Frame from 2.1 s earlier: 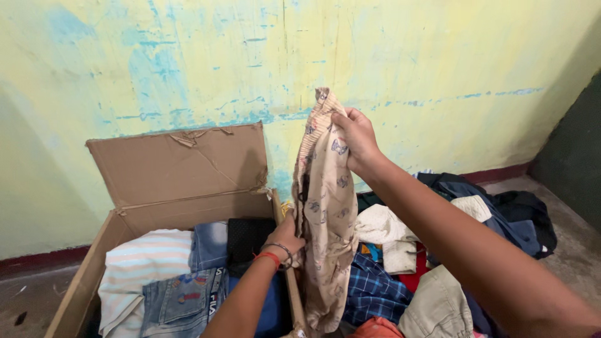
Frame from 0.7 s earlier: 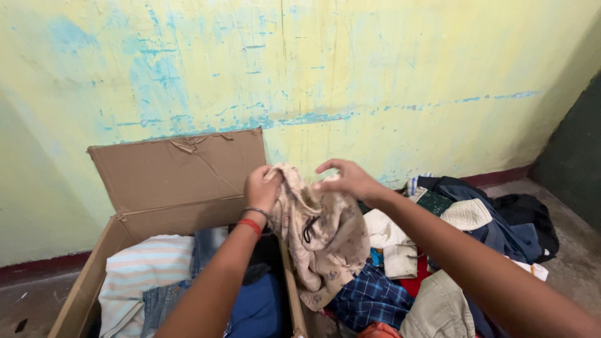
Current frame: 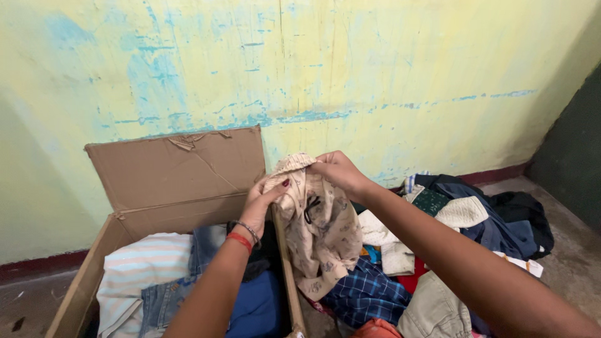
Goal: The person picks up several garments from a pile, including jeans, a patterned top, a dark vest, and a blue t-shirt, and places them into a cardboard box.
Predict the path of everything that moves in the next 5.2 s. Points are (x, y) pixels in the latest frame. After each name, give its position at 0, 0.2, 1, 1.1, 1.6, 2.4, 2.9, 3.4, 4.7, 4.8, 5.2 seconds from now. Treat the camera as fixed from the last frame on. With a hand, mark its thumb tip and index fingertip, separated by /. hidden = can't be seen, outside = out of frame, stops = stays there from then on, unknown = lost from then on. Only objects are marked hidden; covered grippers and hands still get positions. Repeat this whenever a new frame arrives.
beige patterned shorts: (317, 225) (314, 222) (300, 231) (303, 226) (305, 223) (310, 249) (307, 246) (300, 230) (296, 195) (296, 194) (299, 204)
left hand: (285, 185)/(287, 178) (283, 182)/(287, 179) (221, 181)/(220, 176) (219, 186)/(219, 182) (217, 188)/(220, 187) (276, 183)/(283, 181) (285, 176)/(286, 177) (268, 172)/(277, 170) (231, 137)/(243, 143) (238, 137)/(245, 144) (247, 173)/(246, 165)
right hand: (308, 168)/(305, 176) (308, 163)/(302, 170) (362, 180)/(367, 181) (363, 169)/(366, 170) (366, 153)/(371, 151) (285, 193)/(292, 176) (289, 192)/(285, 185) (303, 195)/(285, 163) (308, 122)/(314, 122) (308, 124)/(314, 123) (312, 148)/(311, 136)

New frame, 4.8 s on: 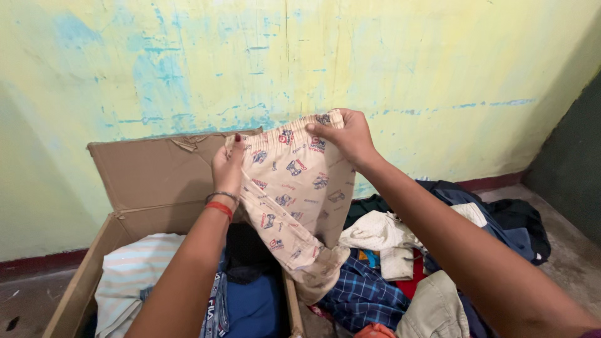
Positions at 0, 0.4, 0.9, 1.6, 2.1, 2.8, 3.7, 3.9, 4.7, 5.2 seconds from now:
beige patterned shorts: (296, 197) (299, 207) (299, 211) (299, 228) (283, 204) (271, 210) (287, 215) (299, 219) (281, 203) (276, 197)
left hand: (239, 140)/(245, 147) (247, 176)/(246, 168) (246, 178)/(254, 179) (271, 155)/(269, 157) (249, 137)/(247, 134) (228, 131)/(221, 120) (240, 152)/(253, 153) (269, 170)/(275, 165) (232, 144)/(238, 141) (227, 151)/(245, 148)
right hand: (309, 128)/(315, 127) (312, 152)/(312, 140) (322, 149)/(321, 151) (279, 177)/(272, 153) (301, 203)/(303, 200) (296, 210)/(290, 208) (282, 170)/(281, 159) (284, 154)/(286, 141) (316, 197)/(322, 195) (299, 227)/(295, 226)

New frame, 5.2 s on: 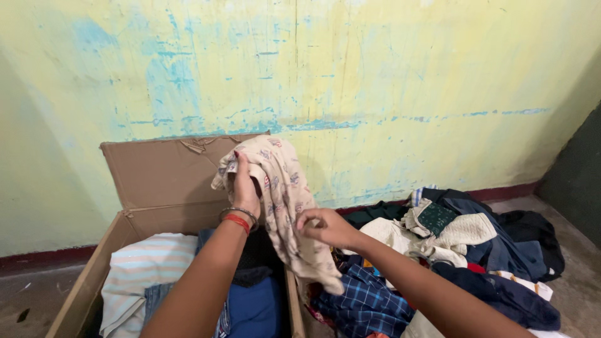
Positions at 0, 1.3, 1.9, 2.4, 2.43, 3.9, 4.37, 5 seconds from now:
beige patterned shorts: (285, 202) (317, 227) (306, 232) (305, 231) (305, 231) (292, 223) (302, 230) (312, 182)
left hand: (238, 155)/(256, 153) (287, 178)/(285, 180) (275, 183)/(278, 185) (294, 200)/(256, 171) (295, 201)/(257, 170) (265, 171)/(272, 168) (270, 172)/(263, 171) (325, 213)/(288, 188)
right hand: (307, 233)/(303, 231) (311, 174)/(308, 173) (305, 176)/(309, 174) (308, 173)/(301, 173) (308, 173)/(302, 173) (301, 214)/(323, 176) (307, 203)/(306, 198) (326, 169)/(319, 168)

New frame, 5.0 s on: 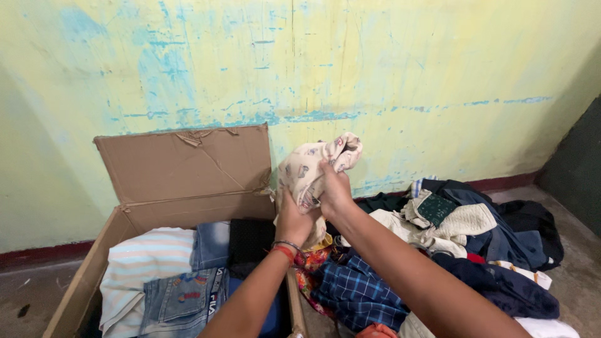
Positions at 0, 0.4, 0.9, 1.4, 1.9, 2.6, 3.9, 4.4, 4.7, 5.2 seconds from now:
beige patterned shorts: (310, 174) (302, 173) (272, 187) (277, 205) (268, 226) (246, 250) (208, 229) (205, 233) stops
left hand: (323, 205)/(286, 181) (277, 191)/(277, 188) (243, 185)/(253, 174) (233, 177)/(259, 179) (225, 201)/(246, 201) (223, 242)/(228, 238) (209, 243)/(201, 228) (202, 253)/(202, 234) stops
right hand: (324, 161)/(317, 159) (319, 166)/(309, 169) (297, 183)/(301, 187) (289, 211)/(285, 178) (277, 215)/(276, 200) (254, 241)/(252, 239) (207, 249)/(209, 224) (204, 255)/(211, 226) (205, 255)/(211, 227) (205, 264)/(212, 232)

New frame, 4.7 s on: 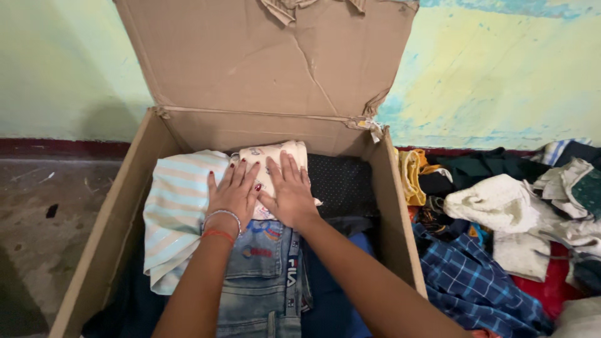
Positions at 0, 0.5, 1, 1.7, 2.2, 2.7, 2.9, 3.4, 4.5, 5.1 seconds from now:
navy top with orange lettering: (438, 218) (438, 218) (438, 218) (438, 218) (438, 218) (438, 218) (438, 218) (426, 224) (426, 218) (457, 220)
left hand: (256, 189)/(256, 165) (257, 190)/(255, 164) (270, 201)/(253, 163) (266, 204)/(252, 166) (280, 168)/(262, 136) (412, 151)/(402, 129) (440, 173)/(431, 152) (429, 208)/(418, 195) (433, 240)/(423, 199) (426, 192)/(426, 185)
right hand: (260, 196)/(270, 159) (261, 211)/(272, 167) (261, 222)/(273, 174) (275, 232)/(277, 178) (333, 191)/(342, 153) (455, 157)/(451, 139) (461, 178)/(458, 164) (450, 228)/(436, 218) (445, 227)/(429, 207) (492, 176)/(492, 142)

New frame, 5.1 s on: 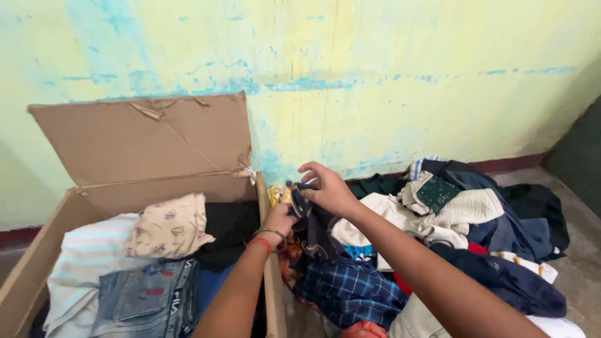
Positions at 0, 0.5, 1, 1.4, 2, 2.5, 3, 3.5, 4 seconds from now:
navy top with orange lettering: (315, 230) (297, 234) (303, 237) (295, 232) (291, 225) (293, 218) (287, 218) (282, 213) (291, 212)
left hand: (299, 216)/(302, 211) (271, 194)/(277, 194) (280, 198)/(280, 181) (278, 180)/(277, 175) (254, 158)/(255, 158) (246, 163)/(245, 158) (230, 163)/(230, 152) (213, 156)/(211, 156) (215, 153)/(215, 161)
right hand: (303, 194)/(301, 173) (293, 194)/(293, 192) (299, 182)/(284, 175) (281, 171)/(284, 160) (313, 195)/(305, 186) (322, 151)/(330, 151) (327, 170)/(348, 168) (339, 152)/(345, 146) (347, 136)/(349, 140)

